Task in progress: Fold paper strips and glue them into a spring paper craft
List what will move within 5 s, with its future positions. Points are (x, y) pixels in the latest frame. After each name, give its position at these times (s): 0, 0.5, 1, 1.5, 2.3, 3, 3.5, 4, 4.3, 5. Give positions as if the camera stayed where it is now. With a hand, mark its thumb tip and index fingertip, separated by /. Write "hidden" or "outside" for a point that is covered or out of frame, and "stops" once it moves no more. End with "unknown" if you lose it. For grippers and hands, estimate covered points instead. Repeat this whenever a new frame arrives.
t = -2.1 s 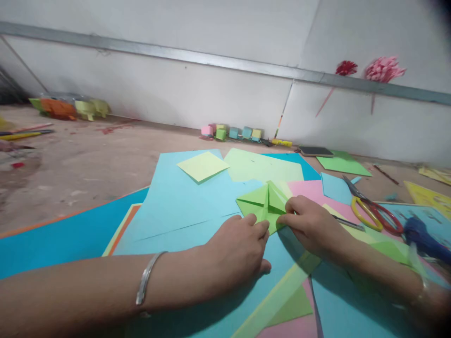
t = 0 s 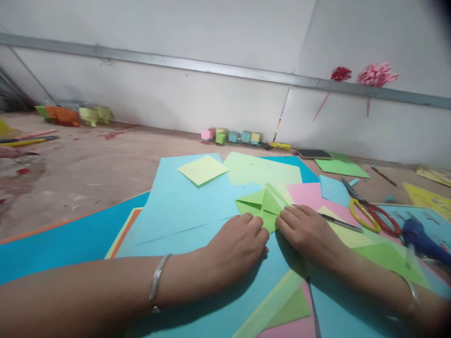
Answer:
folded green paper: (263, 207) (263, 207) (267, 213) (264, 215) (265, 215) (272, 204) (276, 206) (276, 206) (276, 212) (272, 212)
left hand: (261, 243)/(255, 247) (252, 224)/(251, 234) (249, 211)/(248, 218) (249, 212)/(250, 208) (251, 211)/(251, 212) (275, 212)/(263, 207) (275, 209)/(267, 207) (272, 208)/(267, 204) (269, 206)/(267, 204) (278, 228)/(280, 198)
right hand: (287, 221)/(284, 229) (286, 216)/(278, 222) (279, 212)/(282, 221) (277, 213)/(280, 219) (281, 209)/(290, 216) (285, 208)/(284, 209) (287, 207)/(282, 207) (286, 207)/(280, 207) (290, 208)/(279, 203) (291, 223)/(283, 218)

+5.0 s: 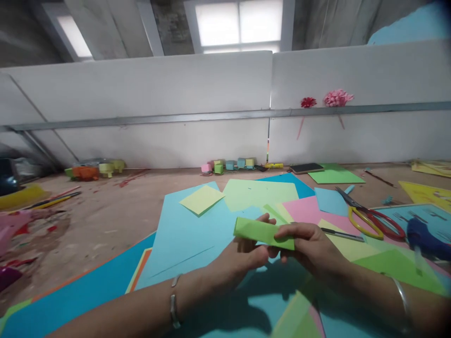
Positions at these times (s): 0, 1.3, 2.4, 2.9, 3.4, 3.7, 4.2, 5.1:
folded green paper: (264, 234) (270, 260) (280, 251) (280, 257) (275, 266) (283, 265) (278, 266) (264, 243)
left hand: (265, 248)/(272, 219) (262, 267)/(274, 250) (278, 260)/(290, 264) (281, 264)/(289, 276) (277, 266)/(270, 271) (283, 271)/(275, 280) (276, 270)/(274, 280) (271, 247)/(261, 225)
right hand: (282, 241)/(275, 238) (287, 256)/(279, 266) (291, 240)/(294, 241) (290, 241)/(287, 244) (289, 254)/(287, 262) (281, 266)/(285, 271) (278, 263)/(282, 264) (285, 239)/(286, 249)

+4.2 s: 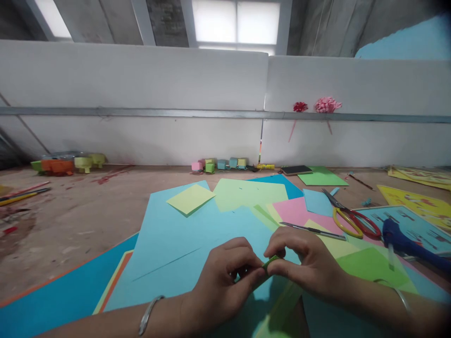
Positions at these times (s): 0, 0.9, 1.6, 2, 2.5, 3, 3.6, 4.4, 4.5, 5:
folded green paper: (266, 266) (253, 244) (248, 242) (257, 250) (259, 257) (263, 255) (268, 260) (268, 259) (268, 259) (266, 266)
left hand: (265, 270)/(262, 281) (260, 247)/(251, 225) (268, 254)/(268, 233) (254, 247)/(263, 230) (244, 256)/(267, 232) (261, 257)/(275, 240) (265, 259)/(279, 255) (263, 257)/(277, 255) (263, 258)/(277, 253) (267, 268)/(283, 263)
right hand: (266, 263)/(270, 264) (274, 239)/(275, 249) (268, 278)/(263, 276) (284, 252)/(273, 250) (281, 260)/(266, 256) (281, 252)/(274, 261) (281, 249)/(280, 257) (278, 251)/(271, 263) (274, 259)/(267, 259) (273, 262)/(271, 269)

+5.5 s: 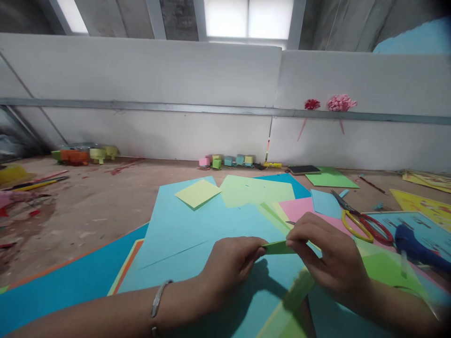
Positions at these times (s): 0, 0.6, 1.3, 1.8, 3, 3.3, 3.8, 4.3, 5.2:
folded green paper: (276, 248) (272, 249) (274, 233) (274, 234) (276, 240) (277, 241) (283, 249) (275, 281) (273, 227)
left hand: (263, 249)/(268, 254) (259, 250)/(262, 254) (261, 235)/(265, 242) (263, 239)/(265, 247) (268, 248)/(274, 251) (267, 249)/(273, 251) (284, 253)/(283, 255) (281, 255)/(277, 261) (264, 226)/(263, 236)
right hand: (294, 235)/(293, 248) (285, 235)/(279, 245) (288, 239)/(292, 239) (289, 230)/(293, 223) (293, 231)/(295, 234) (296, 231)/(295, 240) (293, 246)/(299, 264) (294, 251)/(297, 263) (291, 211)/(286, 197)

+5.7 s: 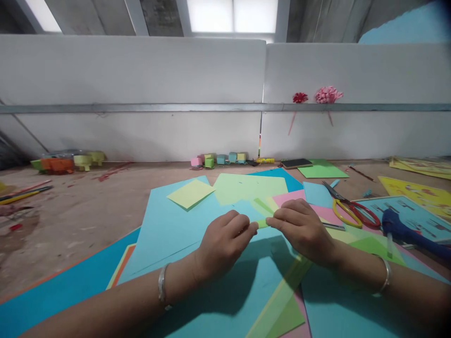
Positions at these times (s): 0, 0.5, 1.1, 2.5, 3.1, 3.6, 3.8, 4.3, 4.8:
folded green paper: (261, 224) (258, 236) stops
left hand: (254, 227)/(255, 228) (244, 236)/(241, 248) (246, 245)/(250, 250) (251, 247)/(249, 240) (245, 240)/(253, 231) (241, 253)/(251, 239) (238, 255)/(242, 256) (261, 266)/(245, 248) (257, 281)/(246, 244)
right hand: (273, 221)/(267, 222) (269, 232)/(269, 240) (268, 236)/(271, 243) (272, 239)/(269, 243) (270, 233)/(264, 232) (271, 239)/(264, 232) (274, 241)/(263, 231) (263, 236)/(253, 231) (279, 242)/(278, 246)

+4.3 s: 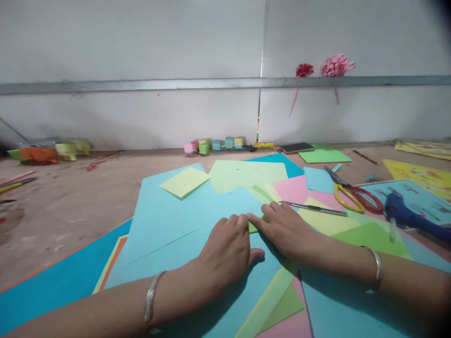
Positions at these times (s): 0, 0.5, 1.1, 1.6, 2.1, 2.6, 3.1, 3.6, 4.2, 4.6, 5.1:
folded green paper: (254, 226) (256, 224) (257, 225) (254, 210) (245, 205) (244, 208) (238, 208) (248, 224) (252, 232) stops
left hand: (260, 254)/(244, 236) (257, 268)/(245, 232) (261, 262)/(244, 225) (247, 212)/(234, 184) (243, 223)/(245, 205) (241, 228)/(239, 205) (241, 211)/(240, 201) (248, 225)/(247, 213) (253, 270)/(236, 254) (241, 235)/(234, 250) (243, 254)/(244, 260)
right hand: (262, 224)/(252, 219) (279, 229)/(278, 233) (287, 224)/(281, 229) (280, 210)/(276, 217) (265, 218)/(266, 234) (264, 226)/(264, 244) (278, 212)/(254, 203) (263, 221)/(255, 223) (267, 235)/(261, 239) (268, 238)/(253, 233) (274, 246)/(263, 246)

